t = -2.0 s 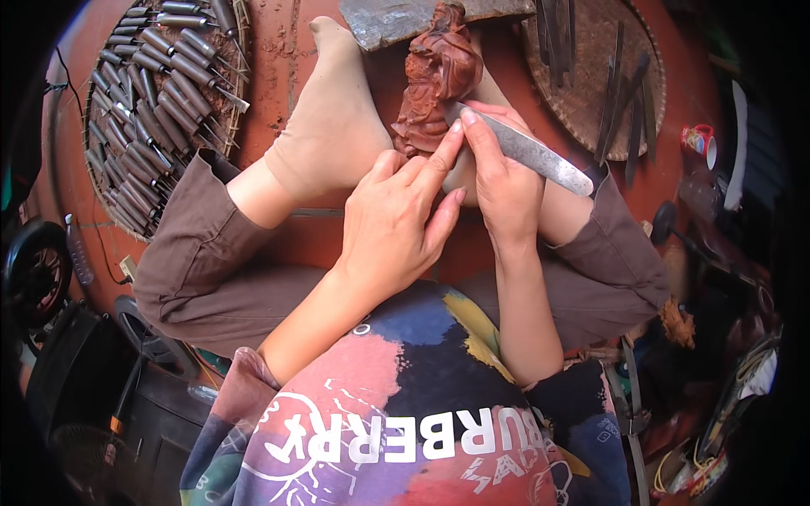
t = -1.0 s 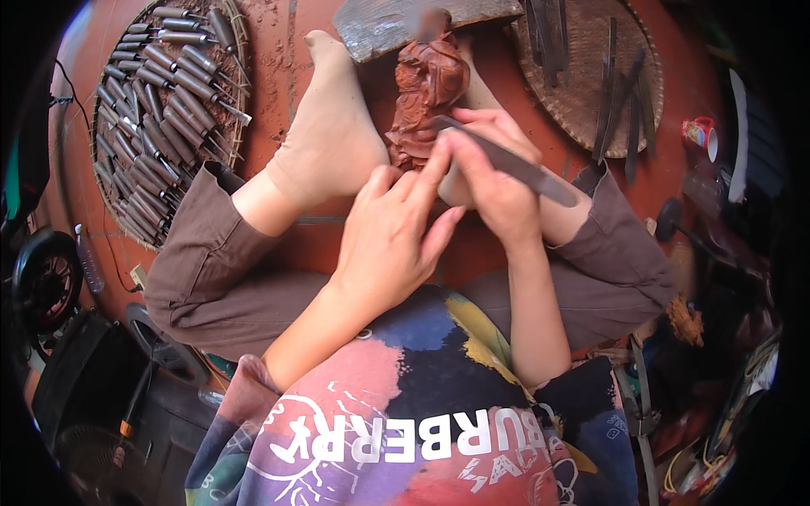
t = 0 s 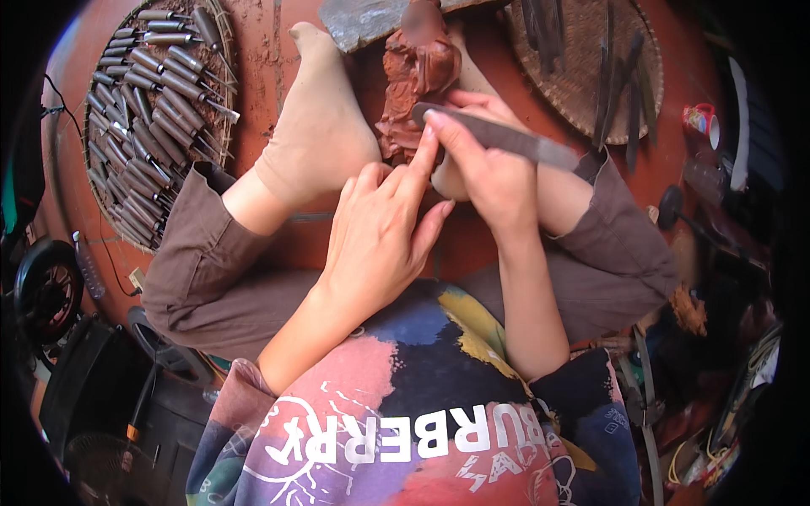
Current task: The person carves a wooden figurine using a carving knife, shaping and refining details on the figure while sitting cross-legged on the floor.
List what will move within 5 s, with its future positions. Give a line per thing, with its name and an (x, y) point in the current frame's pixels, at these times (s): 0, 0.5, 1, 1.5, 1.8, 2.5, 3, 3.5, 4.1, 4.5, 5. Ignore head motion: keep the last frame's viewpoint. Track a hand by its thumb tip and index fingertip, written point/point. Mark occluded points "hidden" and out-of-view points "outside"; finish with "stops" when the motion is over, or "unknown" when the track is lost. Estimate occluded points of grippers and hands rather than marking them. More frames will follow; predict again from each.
reddish wooden figurine: (415, 96) (415, 100) (416, 103) (412, 114) stops
flat steel carving knife: (496, 135) (513, 134) (529, 136) (453, 243) (509, 236) (504, 182) (530, 160) (506, 161) (548, 169) (570, 205) (422, 279)
left hand: (444, 208)/(436, 127) (449, 201)/(447, 121) (447, 224)/(453, 165) (419, 272)/(410, 256) (489, 345)/(478, 310) (513, 286)/(509, 184) (524, 264)/(524, 165) (506, 271)/(497, 161) (451, 270)/(468, 206) (386, 221)/(420, 190) (418, 264)/(392, 214)
right hand: (440, 117)/(437, 118) (449, 118)/(448, 102) (470, 108)/(462, 105) (425, 258)/(435, 219) (458, 217)/(477, 193) (435, 156)/(436, 141) (458, 155)/(448, 135) (444, 146)/(437, 133) (491, 138)/(491, 139) (531, 181)/(523, 159) (413, 287)/(419, 265)

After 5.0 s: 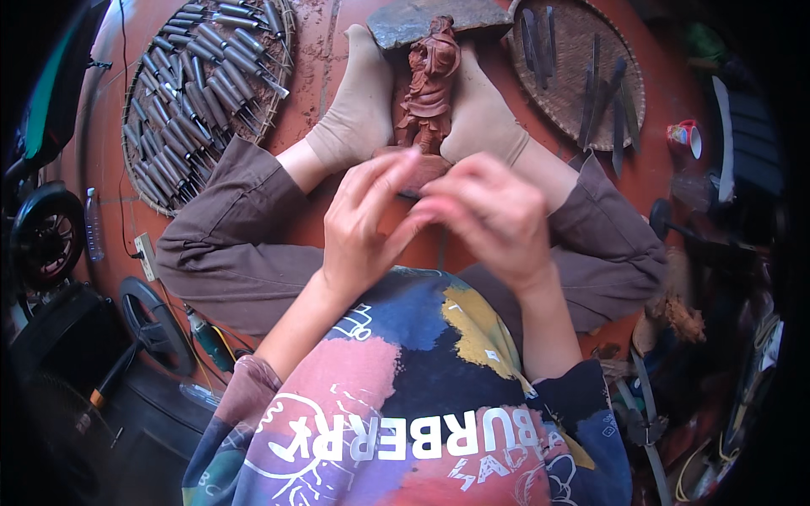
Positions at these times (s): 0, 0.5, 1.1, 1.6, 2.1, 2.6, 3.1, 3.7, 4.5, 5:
flat steel carving knife: (437, 202) (393, 136) (394, 130) (392, 132) (389, 127) (392, 126) (387, 124) (388, 123) (387, 126) (403, 129)
left hand: (430, 212)/(416, 153) (400, 145)/(389, 147) (404, 144)/(382, 133) (400, 144)/(380, 140) (402, 131)/(385, 141) (404, 132)/(383, 141) (397, 124)/(378, 127) (396, 125)/(375, 139) (399, 132)/(376, 133) (406, 134)/(383, 123)
right hand: (429, 206)/(435, 193) (310, 228)/(331, 213) (325, 204)/(344, 197) (323, 199)/(343, 196) (321, 192)/(334, 186) (314, 173)/(332, 172) (309, 176)/(319, 166) (307, 182)/(320, 176) (317, 183)/(330, 178) (325, 191)/(342, 185)

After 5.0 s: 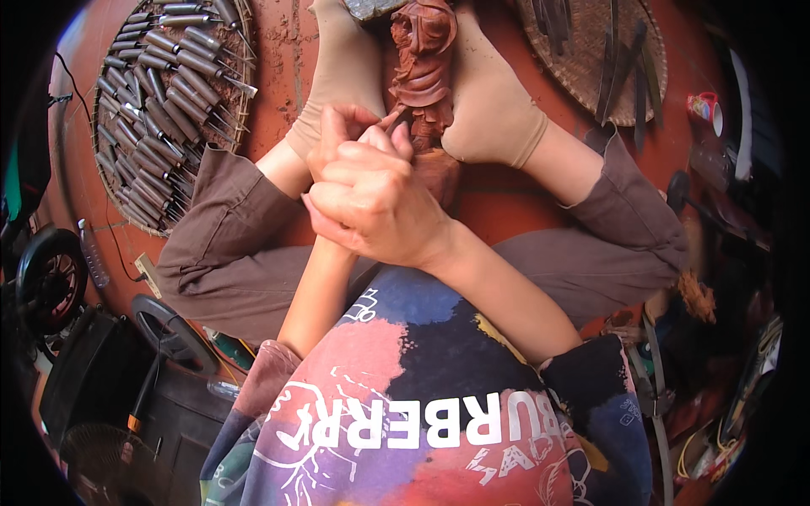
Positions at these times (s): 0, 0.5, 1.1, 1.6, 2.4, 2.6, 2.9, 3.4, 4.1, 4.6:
reddish wooden figurine: (421, 91) (421, 91) (423, 84) (434, 83) (435, 77) (432, 76) (433, 79) (426, 83) stops
flat steel carving knife: (394, 125) (402, 120) (559, 260) (618, 253) (565, 144) (561, 134) (576, 133) (557, 159) (561, 165) (553, 124)
left hand: (398, 125)/(369, 117) (397, 125)/(367, 112) (402, 181)/(437, 138) (449, 163)/(483, 129) (474, 215)/(471, 153) (475, 218)/(457, 155) (470, 205)/(457, 161) (465, 191)/(453, 154) (446, 190)/(436, 153) (453, 211)/(446, 150)
right hand: (312, 219)/(330, 209) (321, 217)/(346, 212) (628, 239)/(661, 152) (696, 271)/(698, 213) (607, 126)/(557, 125) (579, 121)/(550, 122) (567, 120)/(551, 104) (514, 145)/(521, 120) (519, 146)/(529, 124) (528, 110)/(507, 103)

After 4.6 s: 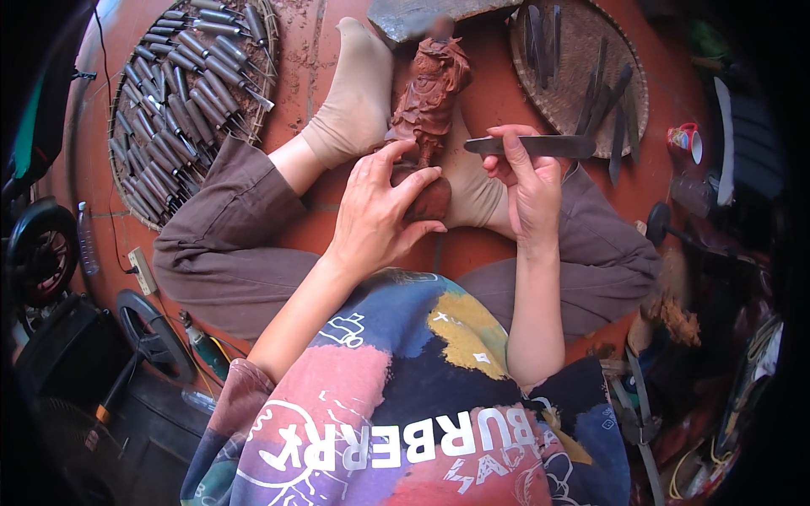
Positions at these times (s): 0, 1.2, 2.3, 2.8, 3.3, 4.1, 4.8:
reddish wooden figurine: (423, 116) (420, 107) (436, 102) (429, 98) stops
flat steel carving knife: (530, 147) (547, 112) (414, 131) (526, 117) (489, 118) (490, 108) (509, 159)
left hand: (438, 228)/(435, 170) (444, 216)/(434, 158) (399, 179)/(391, 164) (445, 191)/(442, 140) (460, 186)/(449, 119) (466, 179)/(453, 112) (481, 239)/(500, 174)
right hand: (508, 134)/(490, 130) (553, 108)/(535, 77) (283, 214)/(321, 183) (531, 101)/(502, 93) (451, 109)/(444, 98) (456, 101)/(448, 94) (473, 128)/(471, 130)

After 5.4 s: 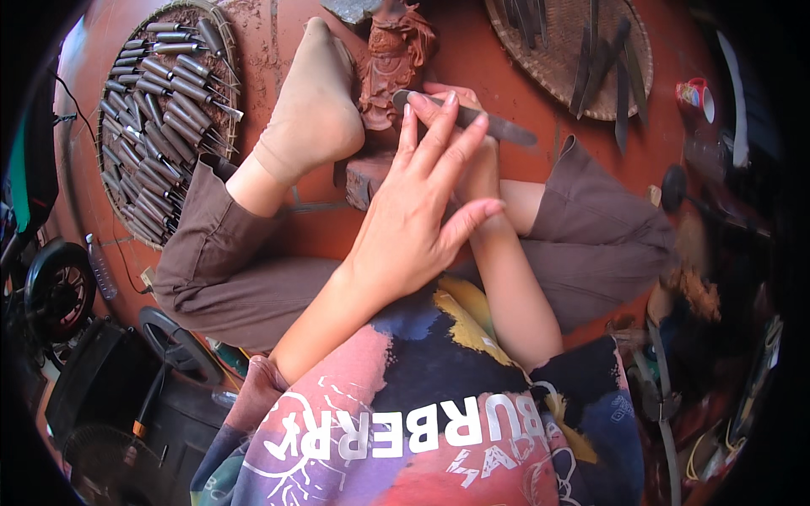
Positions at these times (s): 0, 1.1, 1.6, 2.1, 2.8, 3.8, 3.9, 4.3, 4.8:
flat steel carving knife: (464, 118) (481, 116) (479, 162) (479, 139) (475, 130) (489, 130) (478, 127) (486, 130) (480, 134)
left hand: (493, 205)/(482, 120) (495, 199)/(489, 119) (426, 207)/(417, 210) (479, 236)/(474, 159) (496, 210)/(489, 129) (496, 215)/(492, 134) (489, 219)/(483, 135) (491, 215)/(481, 132) (485, 220)/(475, 134)
right hand: (418, 112)/(412, 96) (429, 111)/(428, 102) (462, 175)/(467, 144) (456, 112)/(440, 119) (441, 116)/(431, 111) (445, 110)/(439, 113) (432, 109)/(432, 109) (443, 112)/(438, 111) (439, 113)/(439, 109)

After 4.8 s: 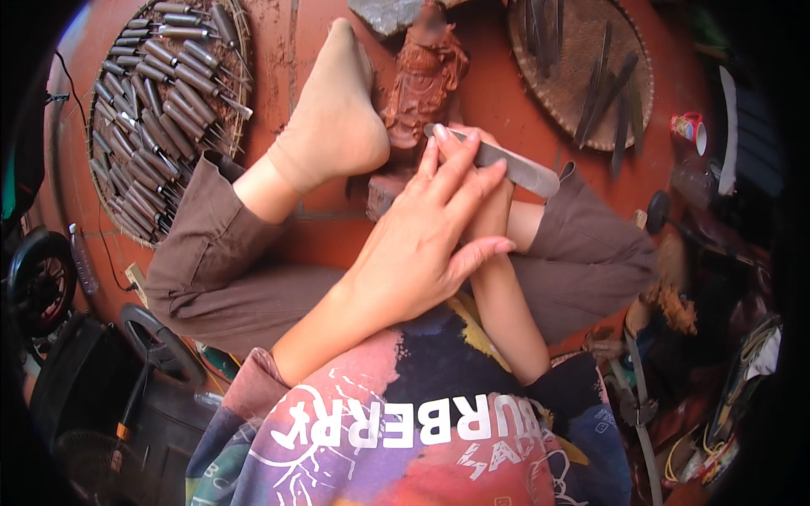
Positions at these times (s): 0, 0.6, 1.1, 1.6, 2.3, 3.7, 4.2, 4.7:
reddish wooden figurine: (415, 104) (415, 104) (415, 104) (415, 104) (415, 104) (417, 112) (404, 118) (403, 112)
flat steel carving knife: (492, 158) (490, 169) (500, 160) (484, 155) (488, 145) (510, 126) (535, 137) (515, 151)
left hand: (499, 244)/(497, 163) (499, 245)/(495, 172) (505, 236)/(501, 165) (499, 239)/(495, 158) (491, 228)/(496, 157) (399, 211)/(446, 167) (402, 215)/(421, 171) (498, 255)/(509, 182)
right hand: (456, 134)/(454, 129) (444, 147)/(439, 136) (472, 149)/(457, 133) (444, 138)/(442, 131) (448, 137)/(433, 129) (470, 110)/(462, 113) (496, 112)/(483, 118) (472, 117)/(478, 125)

